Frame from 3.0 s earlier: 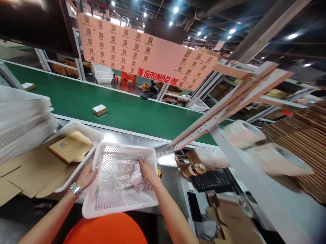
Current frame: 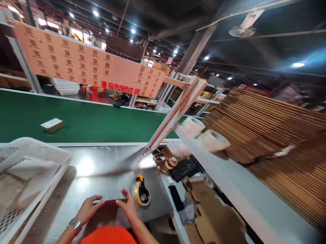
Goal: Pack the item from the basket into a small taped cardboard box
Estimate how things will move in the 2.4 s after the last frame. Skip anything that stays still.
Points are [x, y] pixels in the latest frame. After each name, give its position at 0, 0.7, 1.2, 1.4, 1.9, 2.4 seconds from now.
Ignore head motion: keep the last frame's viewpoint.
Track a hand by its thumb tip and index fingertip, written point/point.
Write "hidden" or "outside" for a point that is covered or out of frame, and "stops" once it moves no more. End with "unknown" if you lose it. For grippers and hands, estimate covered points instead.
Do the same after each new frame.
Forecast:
small brown cardboard box: [108, 212] [108, 193] [108, 194] [108, 197] [108, 199] [109, 202]
yellow and black tape dispenser: [142, 191] [142, 191] [142, 191] [142, 191] [142, 191] [133, 188]
left hand: [105, 198]/[104, 200] [103, 197]/[102, 182] [104, 206]/[102, 194] [108, 201]/[102, 185] [104, 190]/[103, 185] [106, 194]/[106, 187]
right hand: [117, 200]/[120, 192] [110, 204]/[110, 191] [109, 197]/[109, 193] [117, 188]/[110, 192] [112, 195]/[111, 192] [133, 195]/[142, 187]

